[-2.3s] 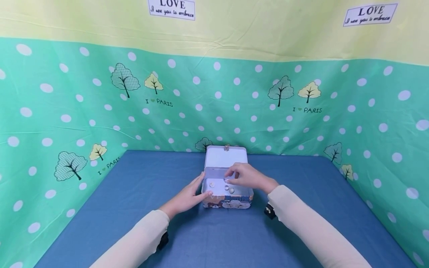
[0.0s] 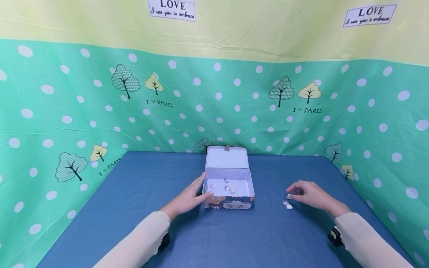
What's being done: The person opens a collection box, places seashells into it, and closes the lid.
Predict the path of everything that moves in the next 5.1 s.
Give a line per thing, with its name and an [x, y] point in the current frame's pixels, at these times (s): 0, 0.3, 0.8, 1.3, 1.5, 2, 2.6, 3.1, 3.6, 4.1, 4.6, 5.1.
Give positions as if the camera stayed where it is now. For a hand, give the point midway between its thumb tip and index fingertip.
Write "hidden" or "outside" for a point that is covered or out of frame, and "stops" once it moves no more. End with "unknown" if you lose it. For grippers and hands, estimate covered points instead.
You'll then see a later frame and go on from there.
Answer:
small purplish seashell: [295, 197] [295, 196] [295, 197] [295, 197] [295, 196] [291, 189] [277, 183] [258, 180] [244, 178] [238, 178] [241, 182] [241, 182]
right hand: [287, 197] [292, 200] [292, 200] [292, 200] [291, 198] [288, 191] [273, 185] [255, 181] [241, 179] [234, 179] [235, 178] [239, 179]

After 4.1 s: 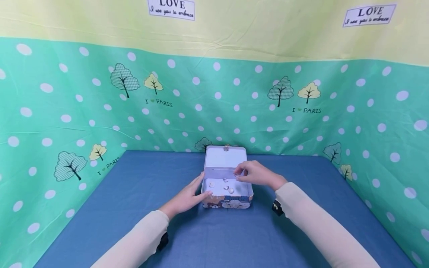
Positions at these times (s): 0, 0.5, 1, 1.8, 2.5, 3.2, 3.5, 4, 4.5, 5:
right hand: [233, 178] [234, 178] [238, 179] [263, 185] [283, 193] [287, 199] [287, 199] [286, 196] [286, 194] [285, 193]

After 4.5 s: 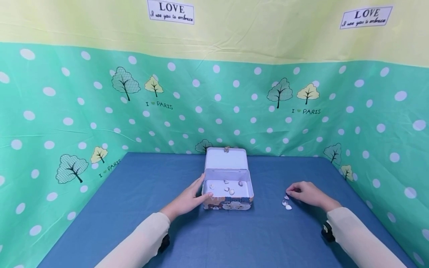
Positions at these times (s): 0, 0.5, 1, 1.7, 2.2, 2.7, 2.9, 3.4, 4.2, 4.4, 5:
small white seashell: [288, 193] [287, 192] [286, 191] [285, 190] [277, 182] [254, 175] [242, 176] [225, 182] [227, 181] [223, 190] [223, 190]
right hand: [286, 195] [285, 194] [284, 194] [283, 191] [275, 182] [251, 176] [240, 176] [223, 185] [226, 182] [232, 181] [255, 182]

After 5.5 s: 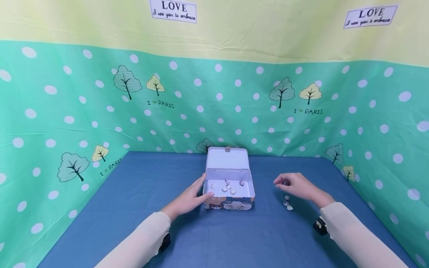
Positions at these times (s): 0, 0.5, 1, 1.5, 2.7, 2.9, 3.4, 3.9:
small purple-and-white seashell: [287, 198] [287, 198] [287, 198] [287, 198] [277, 187] [271, 183] [254, 178] [243, 178]
right hand: [275, 187] [284, 196] [284, 200] [285, 201] [275, 189] [269, 186] [252, 181] [240, 179]

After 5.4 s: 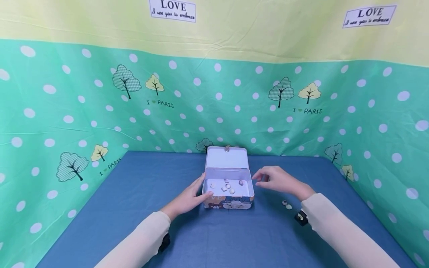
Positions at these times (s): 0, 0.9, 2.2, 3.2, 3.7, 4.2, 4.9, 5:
small white-and-purple seashell: [285, 203] [285, 203] [285, 202] [280, 190] [264, 182] [249, 178] [244, 178] hidden
right hand: [254, 184] [276, 199] [282, 203] [276, 191] [261, 184] [245, 179] [240, 180] [241, 180]

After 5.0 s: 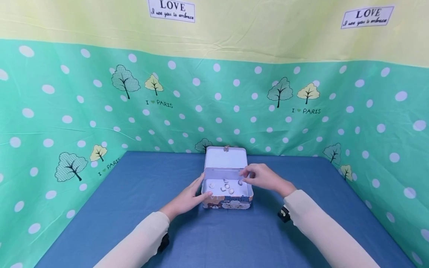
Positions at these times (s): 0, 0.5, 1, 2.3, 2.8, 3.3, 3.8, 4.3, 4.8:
small white seashell: [289, 206] [289, 206] [289, 206] [288, 206] [288, 205] [287, 204] [285, 198] stops
right hand: [240, 180] [248, 183] [265, 188] [284, 208] [285, 208] [285, 206] [282, 199] stops

